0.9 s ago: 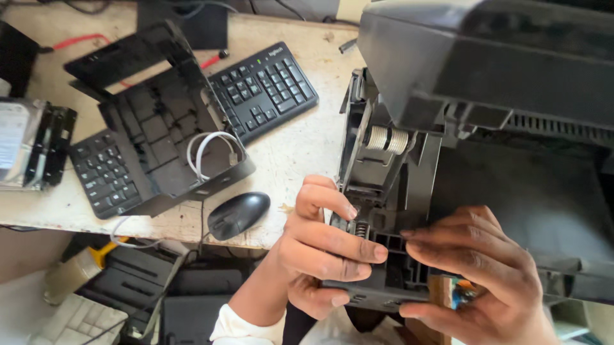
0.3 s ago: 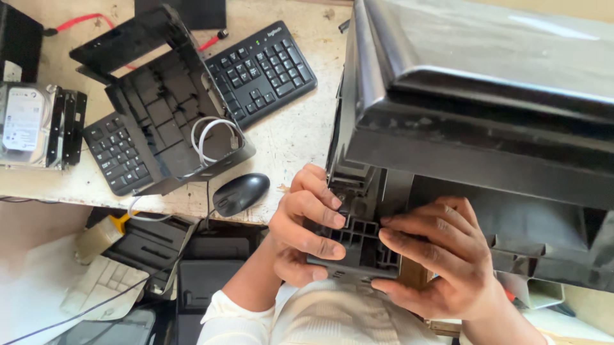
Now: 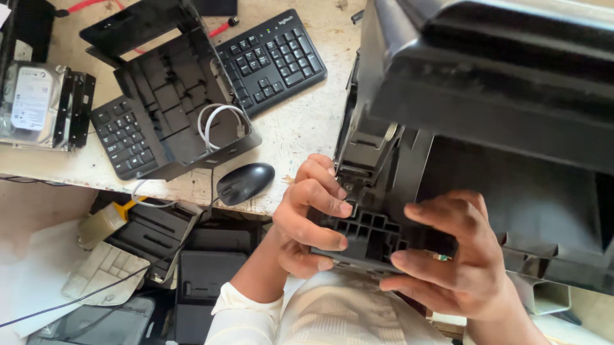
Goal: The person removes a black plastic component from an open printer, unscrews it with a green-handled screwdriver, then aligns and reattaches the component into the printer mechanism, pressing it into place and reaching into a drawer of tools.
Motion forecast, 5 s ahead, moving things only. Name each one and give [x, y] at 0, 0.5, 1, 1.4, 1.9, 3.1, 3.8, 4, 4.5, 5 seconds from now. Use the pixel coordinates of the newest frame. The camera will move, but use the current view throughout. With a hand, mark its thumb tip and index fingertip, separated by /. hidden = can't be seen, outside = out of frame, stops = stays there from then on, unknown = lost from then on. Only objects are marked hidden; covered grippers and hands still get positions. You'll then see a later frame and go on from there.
black plastic printer component: [366, 243] [372, 247] [376, 249] [368, 250] [366, 250] [363, 243] [362, 246] [361, 247] [360, 255] [358, 255]
left hand: [327, 268]/[338, 248] [334, 264]/[346, 249] [333, 261]/[345, 255] [332, 265]/[348, 248] [336, 262]/[346, 245] [326, 268]/[323, 226] [336, 261]/[320, 231] [337, 266]/[321, 233] [336, 260]/[325, 233] [330, 277]/[340, 226]
right hand: [381, 289]/[400, 247] [382, 277]/[415, 238] [382, 286]/[400, 259] [358, 289]/[385, 242] [359, 272]/[384, 239] [401, 249]/[400, 222] [405, 264]/[404, 220] [397, 268]/[402, 223] [398, 269]/[400, 224] [398, 260]/[400, 218]

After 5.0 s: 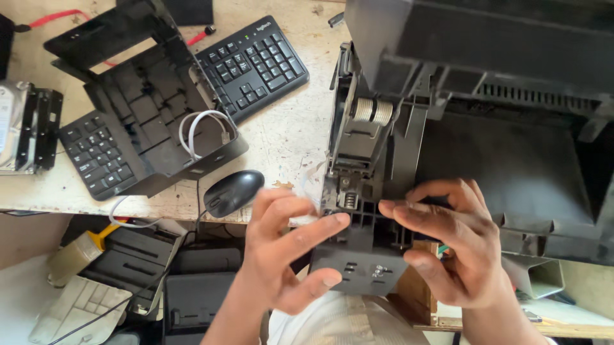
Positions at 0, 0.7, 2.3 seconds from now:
left hand: [336, 277]/[340, 223] [332, 248]/[351, 206] unknown
right hand: [403, 252]/[401, 208] [411, 229]/[389, 196] [461, 278]/[458, 260]

